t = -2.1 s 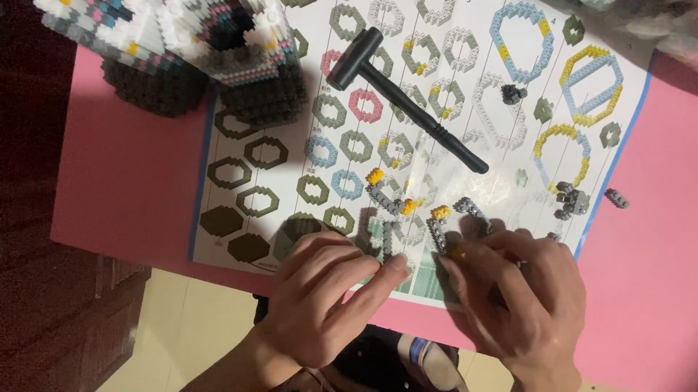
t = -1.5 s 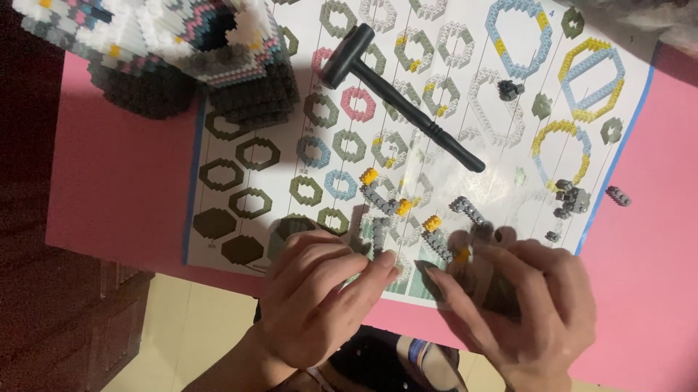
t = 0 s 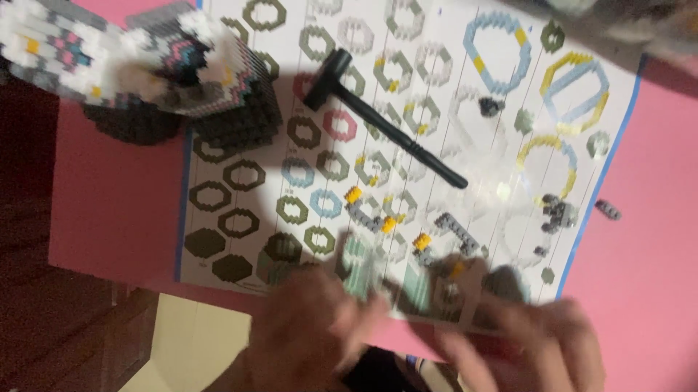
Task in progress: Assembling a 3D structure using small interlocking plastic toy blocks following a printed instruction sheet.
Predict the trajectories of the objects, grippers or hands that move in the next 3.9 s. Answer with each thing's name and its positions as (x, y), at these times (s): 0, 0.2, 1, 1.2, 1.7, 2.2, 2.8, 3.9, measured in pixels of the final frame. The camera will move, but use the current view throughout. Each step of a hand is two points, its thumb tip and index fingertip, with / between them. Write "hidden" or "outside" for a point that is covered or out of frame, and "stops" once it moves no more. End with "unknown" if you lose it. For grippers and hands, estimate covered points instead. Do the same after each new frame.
gray block strip: (371, 274) (452, 373) (498, 275) (437, 281) (411, 187) (385, 169) (389, 173) (394, 165)
left hand: (394, 298)/(363, 305) outside/(437, 374) (338, 301)/(373, 233) (411, 320)/(428, 250) (336, 229)/(344, 213) (306, 221)/(313, 209) (419, 255)/(389, 173) (295, 316)/(344, 279)
right hand: (421, 324)/(433, 317) (461, 336)/(446, 329) (493, 279)/(494, 295) (439, 306)/(437, 301) (427, 203)/(430, 194) (530, 240)/(514, 253) (391, 254)/(428, 198) (483, 314)/(485, 299)

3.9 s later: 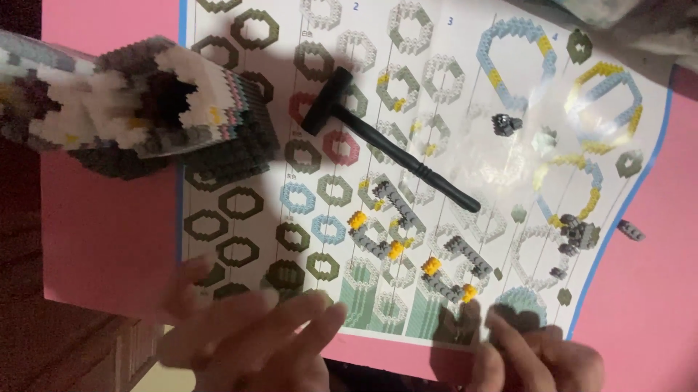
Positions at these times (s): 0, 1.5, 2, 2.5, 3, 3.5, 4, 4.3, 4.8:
gray block strip: (394, 203) (400, 188) (395, 193) (395, 225) (415, 264) (411, 246) (422, 222) (431, 221) (506, 237)
left hand: outside/(342, 324) (401, 298)/(400, 217) (398, 212)/(395, 189) (385, 216)/(380, 188) (415, 267)/(398, 260) (389, 247)/(393, 247) (406, 223)/(421, 206) (420, 221)/(415, 217) (464, 288)/(484, 270)

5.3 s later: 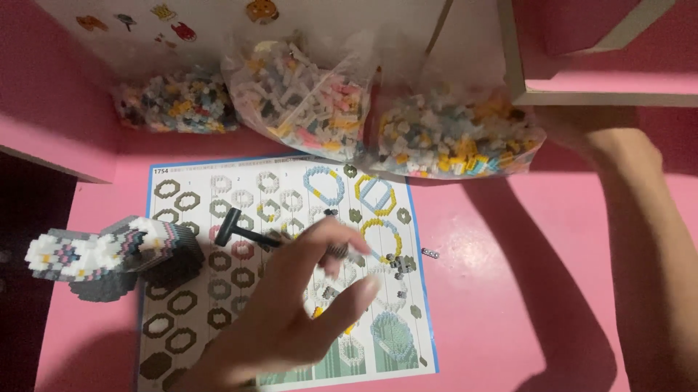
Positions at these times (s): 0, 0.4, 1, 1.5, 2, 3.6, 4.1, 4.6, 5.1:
gray block strip: (338, 250) hidden hidden hidden hidden hidden hidden hidden (261, 320)
clear plastic bag of mixed blocks: (456, 133) (480, 145) (482, 170) (473, 172) (468, 175) (473, 168) (468, 136) (367, 165) (367, 165)
tiny white block: hidden hidden hidden hidden hidden hidden (543, 223) (435, 292) hidden
left hand: (367, 278)/(365, 260) (434, 154)/(450, 93) (412, 158)/(433, 136) (403, 160)/(434, 150) (402, 163)/(419, 181) (423, 134)/(418, 159) (434, 93)/(446, 91) unknown
right hand: (567, 120)/(593, 133) (543, 114)/(560, 148) (566, 230)/(543, 228) (495, 184)/(509, 171) (520, 181)/(521, 213) (530, 148)/(533, 148) (546, 214)/(557, 233) (433, 285)/(438, 295) (327, 289)/(329, 277)

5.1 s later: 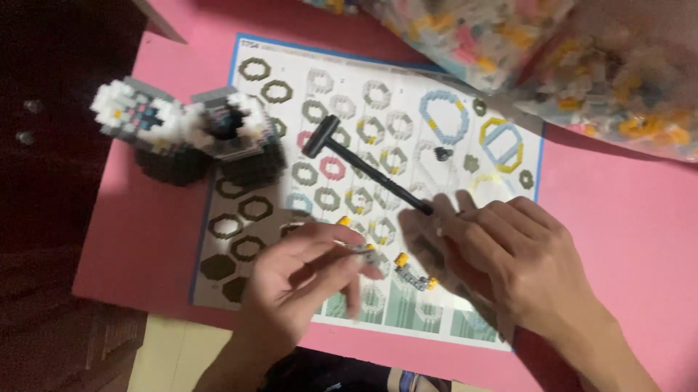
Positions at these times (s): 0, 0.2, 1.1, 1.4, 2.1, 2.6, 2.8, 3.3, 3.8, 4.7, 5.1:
gray block strip: (365, 252) (369, 256) (374, 267) (380, 256) (386, 244) (394, 253) (397, 253) (395, 256) (391, 248) (397, 282) (393, 281)
tiny white block: hidden hidden (461, 242) (463, 252) (456, 252) (451, 253) (449, 253) (450, 246) (450, 261) (425, 281) (424, 282)
left hand: (352, 262)/(362, 251) (356, 266)/(356, 264) (378, 260)/(401, 237) (389, 264)/(417, 268) (385, 259)/(405, 244) (390, 269)/(396, 263) (391, 269)/(403, 267) (393, 273)/(402, 263) (391, 267)/(394, 260) (411, 297)/(424, 290) (410, 294)/(417, 294)
right hand: (438, 235)/(446, 222) (426, 246)/(439, 227) (452, 254)/(467, 224) (438, 266)/(460, 247) (438, 272)/(454, 263) (438, 273)/(428, 254) (452, 266)/(443, 249) (455, 258)/(442, 241) (455, 264)/(452, 255) (432, 275)/(424, 270) (427, 274)/(421, 268)

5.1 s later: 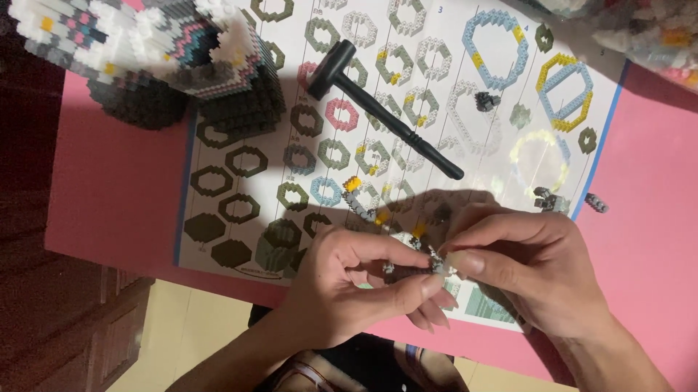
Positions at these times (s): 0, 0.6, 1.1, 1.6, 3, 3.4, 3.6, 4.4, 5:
gray block strip: (416, 268) (416, 274) (415, 273) (408, 268) (391, 307) (354, 251) (376, 245) (410, 293) (415, 306)
gray block strip: (443, 213) (443, 213) (443, 213) (443, 213) (443, 213) (456, 210) (457, 213) (428, 257) (431, 263)
tiny white block: (450, 268) (450, 270) (447, 269) (440, 265) (427, 320) (368, 258) (378, 267) (414, 301) (417, 313)
tiny white block: hidden hidden hidden hidden hidden hidden hidden (484, 245) (457, 268)
left hand: (437, 288)/(443, 285) (440, 291)/(450, 292) (436, 292)/(443, 289) (430, 280)/(441, 283) (392, 298)/(406, 293) (333, 214)/(366, 224) (364, 213)/(405, 206) (420, 270)/(441, 272) (426, 277)/(455, 273)
right hand: (455, 259)/(449, 252) (462, 265)/(453, 262) (460, 266)/(452, 262) (450, 260)/(440, 257) (509, 310)/(489, 293) (489, 216)/(495, 203) (492, 213)/(502, 203) (471, 273)/(482, 230) (463, 280)/(461, 252)

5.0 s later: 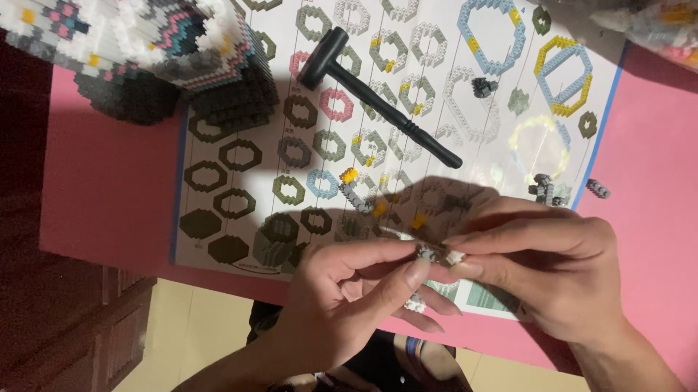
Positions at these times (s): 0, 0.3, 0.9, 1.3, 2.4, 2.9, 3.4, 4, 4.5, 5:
gray block strip: (426, 253) (422, 253) (429, 250) (431, 243) (434, 239) (431, 242) (432, 247) (427, 264) (427, 265) (426, 255)
tiny white block: (414, 305) (411, 303) (414, 302) (418, 300) (423, 296) (424, 295) hidden hidden hidden (410, 318)
tiny white block: (455, 258) (454, 259) (451, 247) (445, 240) (446, 238) (442, 242) (443, 249) (443, 271) (454, 282) (450, 260)
left hand: (422, 267)/(453, 263) (422, 267)/(452, 267) (426, 266)/(451, 267) (430, 261)/(454, 265) (433, 255)/(457, 267) (433, 262)/(449, 250) (430, 271)/(437, 253) (428, 284)/(434, 260) (428, 286)/(420, 281) (431, 277)/(452, 292)
right hand: (461, 271)/(458, 242) (464, 266)/(457, 246) (467, 250)/(457, 237) (464, 247)/(455, 227) (462, 243)/(453, 227) (458, 248)/(450, 234) (450, 255)/(448, 244) (453, 273)/(453, 261) (462, 284)/(456, 268) (459, 261)/(456, 259)

